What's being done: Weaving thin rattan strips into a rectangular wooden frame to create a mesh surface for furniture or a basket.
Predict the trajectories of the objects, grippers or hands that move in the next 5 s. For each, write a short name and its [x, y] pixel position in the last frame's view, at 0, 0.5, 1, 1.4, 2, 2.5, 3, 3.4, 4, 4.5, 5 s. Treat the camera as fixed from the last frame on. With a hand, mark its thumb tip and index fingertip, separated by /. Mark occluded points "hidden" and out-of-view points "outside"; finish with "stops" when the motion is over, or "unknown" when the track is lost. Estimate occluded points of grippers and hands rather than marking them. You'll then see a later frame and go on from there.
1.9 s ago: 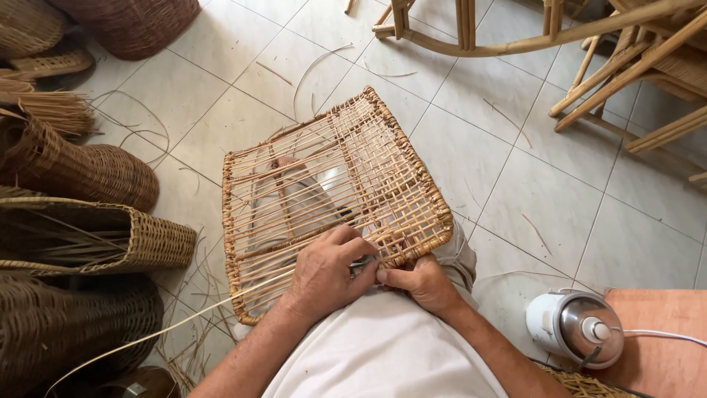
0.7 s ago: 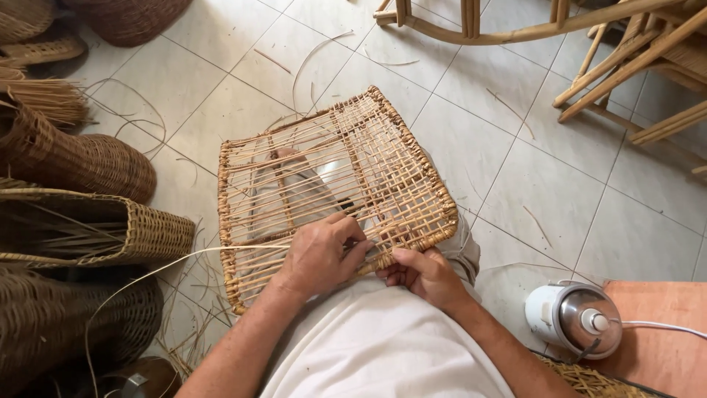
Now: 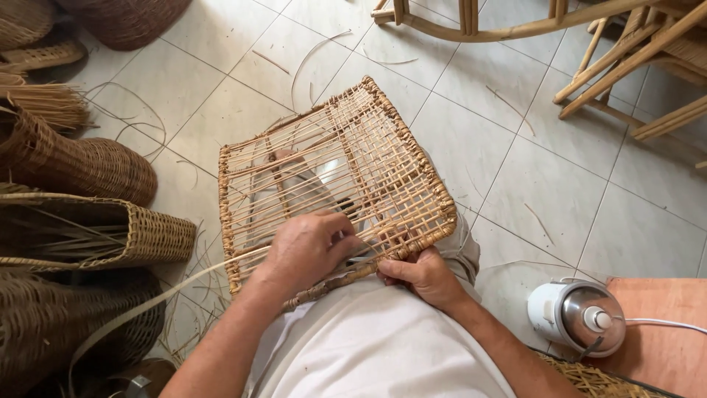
long thin rattan strip: [210, 269] [169, 290] [313, 244] [216, 233] [212, 231] [208, 245] [120, 175] [208, 273] [350, 278] [342, 211] [314, 202]
left hand: [353, 241]/[347, 237] [299, 276]/[295, 280] [303, 242]/[299, 252] [340, 243]/[338, 230] [356, 236]/[353, 230] [303, 230]/[311, 224] [103, 196]/[109, 190] [319, 262]/[330, 248] [337, 269]/[340, 263] [331, 264]/[340, 253] [336, 262]/[336, 257]

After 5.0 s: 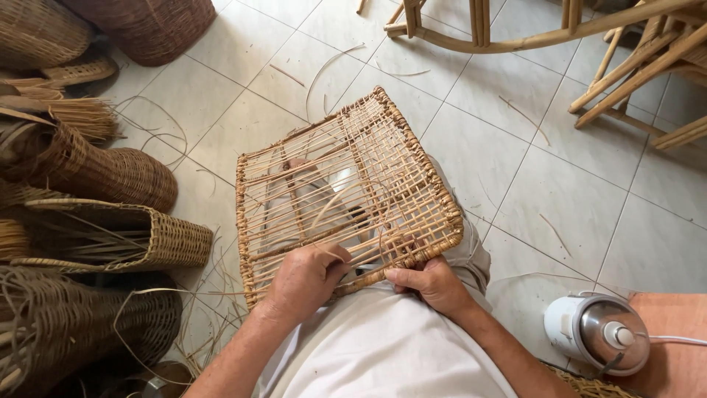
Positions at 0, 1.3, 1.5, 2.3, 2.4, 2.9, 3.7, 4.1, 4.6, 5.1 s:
long thin rattan strip: [324, 210] [326, 217] [325, 222] [323, 284] [309, 246] [306, 268] [332, 313] [320, 295] [299, 270] [293, 295]
left hand: [345, 269]/[346, 263] [327, 265]/[324, 262] [319, 267]/[320, 263] [318, 267]/[317, 263] [322, 268]/[323, 258] [318, 271]/[315, 261] [316, 267]/[318, 260] [306, 274]/[312, 268] [274, 219]/[279, 217] [332, 258]/[332, 258]

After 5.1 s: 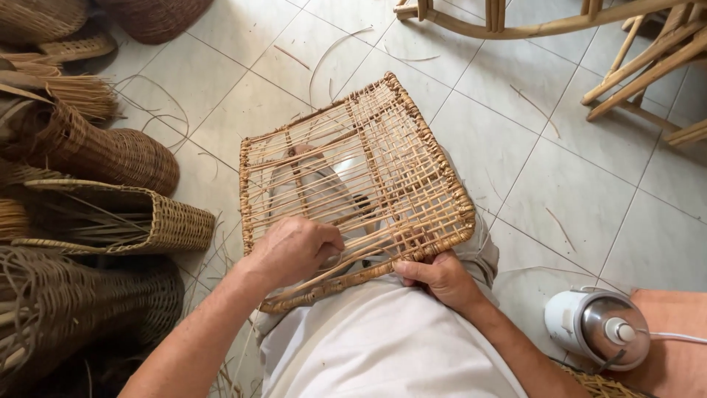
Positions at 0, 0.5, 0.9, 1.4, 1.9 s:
long thin rattan strip: [296, 290] [299, 284] [294, 284] [313, 302] [289, 268]
left hand: [336, 253]/[336, 254] [325, 258]/[329, 252] [326, 257]/[334, 252] [329, 246]/[325, 238] [321, 212]/[325, 203]

